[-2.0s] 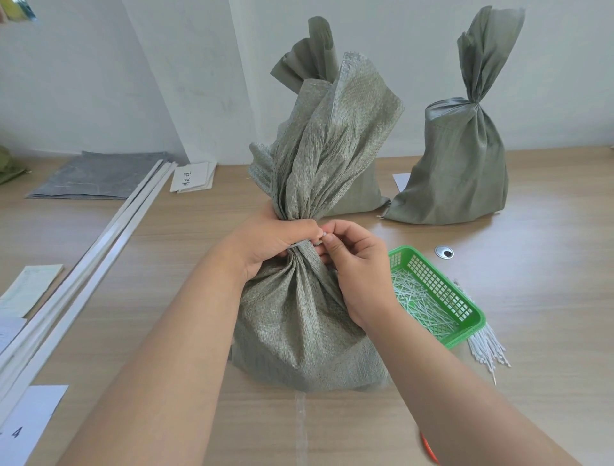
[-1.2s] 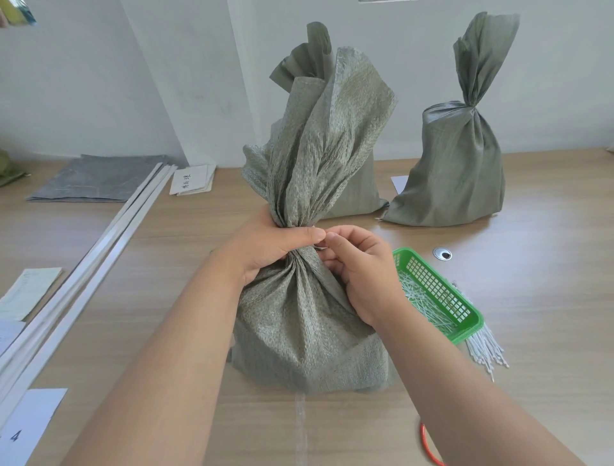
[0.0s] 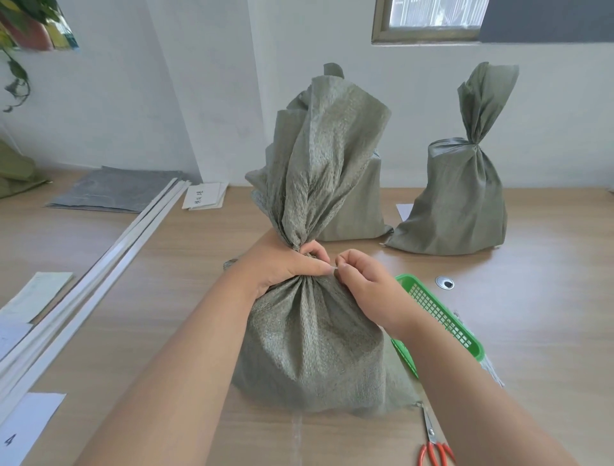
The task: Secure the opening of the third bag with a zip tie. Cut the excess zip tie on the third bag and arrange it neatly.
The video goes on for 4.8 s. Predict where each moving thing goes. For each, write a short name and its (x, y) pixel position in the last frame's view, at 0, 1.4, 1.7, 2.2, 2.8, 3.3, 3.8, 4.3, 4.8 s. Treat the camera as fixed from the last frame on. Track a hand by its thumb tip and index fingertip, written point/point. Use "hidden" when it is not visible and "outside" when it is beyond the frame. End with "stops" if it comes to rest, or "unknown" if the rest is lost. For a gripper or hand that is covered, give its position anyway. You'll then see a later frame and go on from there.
gray-green woven sack: (312, 322) (312, 325) (308, 328) (309, 325) (311, 326) (309, 320) (308, 311) stops
white zip tie: (335, 269) (319, 264) (315, 267) (317, 259) (322, 264) (324, 254) (324, 240) stops
red-handled scissors: (433, 444) (433, 444) (433, 444) (433, 444) (433, 444) (433, 444) (433, 444) (433, 444) (424, 461)
left hand: (331, 276)/(313, 270) (317, 270)/(316, 257) (310, 275)/(297, 270) (318, 266)/(311, 260) (317, 264)/(321, 262) (317, 258)/(318, 251) (318, 246)/(318, 241) stops
right hand: (337, 264)/(339, 277) (327, 263)/(325, 268) (321, 275)/(336, 278) (323, 260)/(333, 261) (329, 263)/(352, 270) (341, 266)/(341, 245) (399, 300)/(396, 282) (414, 416)/(416, 393) (429, 445)/(432, 441)

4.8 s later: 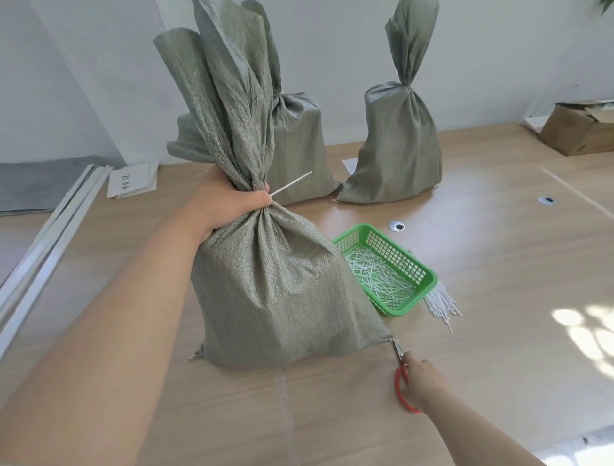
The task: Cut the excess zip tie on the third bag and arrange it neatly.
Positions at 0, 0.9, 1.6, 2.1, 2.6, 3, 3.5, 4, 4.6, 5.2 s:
gray-green woven sack: (272, 269) (273, 279) (272, 273) (277, 275) (277, 273) (275, 274) (275, 277) (274, 286) stops
red-handled scissors: (404, 375) (432, 367) (365, 203) (353, 189) (343, 191) (328, 195) (330, 206) (331, 243) (332, 263) (326, 272)
left hand: (271, 198)/(268, 194) (272, 204)/(268, 197) (271, 197)/(266, 182) (269, 195)/(264, 177) (269, 193)/(266, 178) (269, 194)/(266, 177) (269, 197)/(268, 185) (274, 206)/(272, 197) (277, 210)/(275, 201) (279, 211)/(275, 203)
right hand: (402, 369)/(404, 365) (421, 354)/(424, 342) (330, 221)/(340, 215) (293, 207)/(300, 223) (287, 211)/(294, 227) (283, 209)/(290, 224) (284, 215)/(290, 231) (284, 235)/(296, 249) (284, 238)/(295, 253) (287, 247)/(298, 263)

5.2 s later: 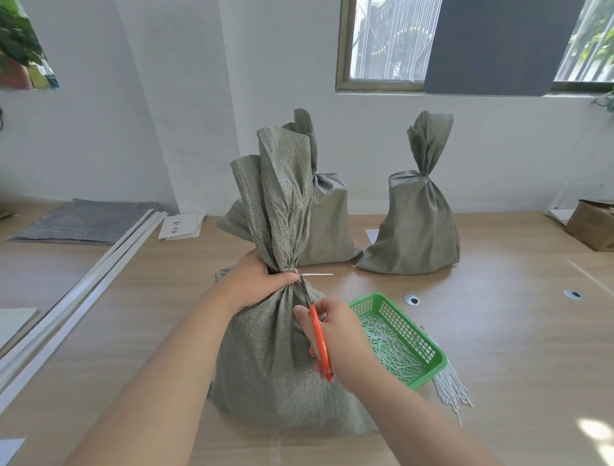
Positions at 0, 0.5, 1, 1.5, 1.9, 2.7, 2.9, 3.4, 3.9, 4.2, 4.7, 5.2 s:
gray-green woven sack: (282, 342) (280, 342) (286, 335) (291, 325) (292, 322) (291, 321) (293, 321) (283, 322) (278, 317) (275, 311) (332, 301) (459, 293)
red-handled scissors: (317, 331) (315, 333) (345, 327) (395, 414) (398, 452) (392, 456) (397, 458) stops
left hand: (297, 274)/(295, 267) (296, 274)/(294, 267) (296, 269)/(292, 257) (296, 261)/(292, 247) (297, 259)/(292, 243) (296, 261)/(290, 248) (296, 260)/(291, 245) (247, 259)/(241, 238) (245, 349)/(237, 312) (244, 339)/(233, 303) (292, 327)/(264, 288) (417, 313)/(363, 276)
right hand: (297, 306)/(305, 321) (296, 309)/(306, 327) (326, 306)/(335, 316) (390, 394)/(399, 400) (399, 445)/(406, 444) (400, 436)/(401, 435) (381, 386)/(386, 369) (324, 332)/(333, 300) (310, 337)/(321, 308) (307, 329)/(316, 309) (378, 317)/(371, 298) (525, 298)/(505, 280)

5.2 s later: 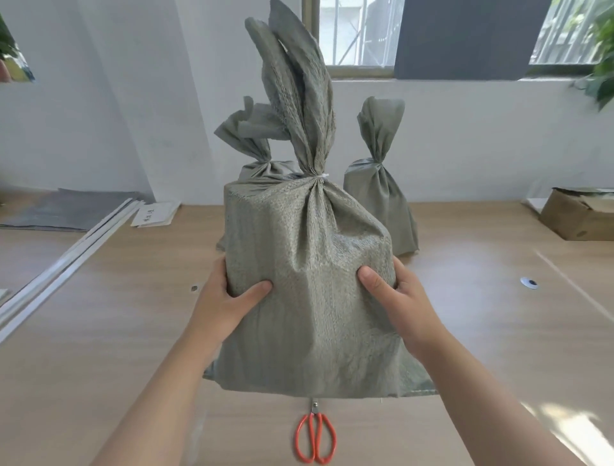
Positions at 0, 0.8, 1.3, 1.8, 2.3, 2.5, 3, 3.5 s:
gray-green woven sack: (309, 267) (519, 258) (604, 245) outside (596, 202) (569, 192) (525, 185) (516, 188)
left hand: (269, 286)/(248, 253) (467, 272)/(431, 246) (549, 257)/(514, 236) (600, 238)/(541, 219) (578, 214)/(529, 196) (551, 207)/(509, 189) (507, 196)/(475, 181) (500, 200)/(467, 184)
right hand: (362, 272)/(355, 256) (584, 254)/(554, 249) outside outside outside (601, 192)/(598, 179) (551, 183)/(549, 173) (541, 187)/(537, 180)

